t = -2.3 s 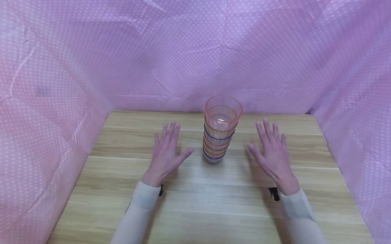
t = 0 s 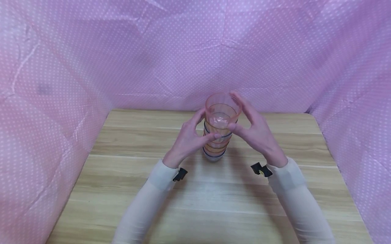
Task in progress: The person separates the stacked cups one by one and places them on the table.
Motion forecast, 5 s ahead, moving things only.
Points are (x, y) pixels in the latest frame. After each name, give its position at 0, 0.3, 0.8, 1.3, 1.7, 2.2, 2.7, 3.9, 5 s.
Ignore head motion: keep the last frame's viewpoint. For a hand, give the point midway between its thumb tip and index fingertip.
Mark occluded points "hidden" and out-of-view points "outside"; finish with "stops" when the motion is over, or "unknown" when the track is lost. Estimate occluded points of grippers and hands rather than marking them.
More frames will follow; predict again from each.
pink transparent cup: (222, 113) (223, 113) (223, 113) (222, 113) (223, 112) (228, 104) (237, 99) (276, 115) (267, 133)
right hand: (228, 108) (226, 110) (224, 111) (224, 112) (225, 112) (230, 104) (238, 100) (277, 118) (268, 134)

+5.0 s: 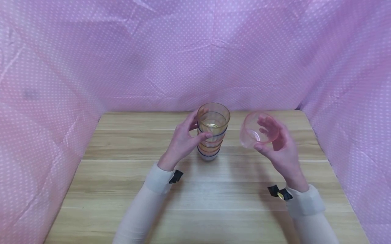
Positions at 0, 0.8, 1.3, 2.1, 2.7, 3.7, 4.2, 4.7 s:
pink transparent cup: (258, 130) (247, 138) (242, 140) (239, 143) (236, 145) stops
right hand: (260, 131) (250, 138) (243, 140) (240, 143) (245, 135) (221, 120) stops

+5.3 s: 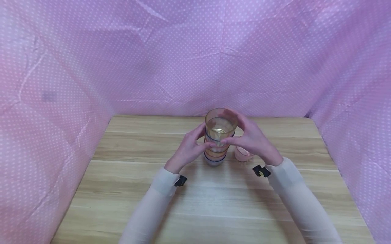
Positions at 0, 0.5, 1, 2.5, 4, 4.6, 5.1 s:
yellow transparent cup: (220, 125) (221, 124) (224, 120) (262, 114) (286, 130) (280, 138) (278, 143)
right hand: (221, 126) (221, 125) (224, 121) (264, 113) (289, 128) (282, 136) (281, 141)

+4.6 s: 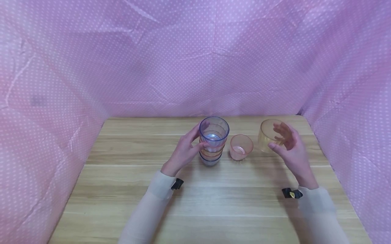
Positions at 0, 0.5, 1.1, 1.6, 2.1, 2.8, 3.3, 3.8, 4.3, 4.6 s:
yellow transparent cup: (272, 136) (271, 140) (268, 144) (263, 146) stops
right hand: (275, 134) (274, 139) (270, 142) (267, 145) (269, 145) (283, 136) (269, 133) (237, 129) (222, 130) (220, 131)

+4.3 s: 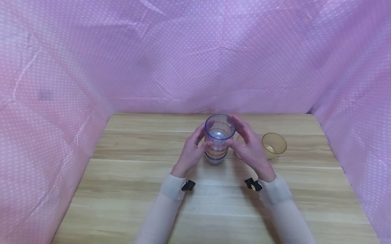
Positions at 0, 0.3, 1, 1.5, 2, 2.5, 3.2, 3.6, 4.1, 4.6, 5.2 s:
right hand: (228, 129) (226, 130) (226, 130) (227, 129) (223, 130) stops

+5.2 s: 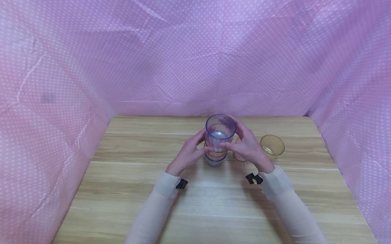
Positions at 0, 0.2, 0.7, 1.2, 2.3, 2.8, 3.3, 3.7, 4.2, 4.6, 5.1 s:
blue transparent cup: (220, 131) (221, 129) (223, 127) (226, 127) (245, 127) (257, 130) (268, 131) (281, 131) (295, 132) (305, 133) (310, 134)
right hand: (220, 131) (221, 130) (223, 127) (225, 126) (245, 127) (259, 130) (270, 132) (282, 132) (297, 132) (306, 134) (313, 135)

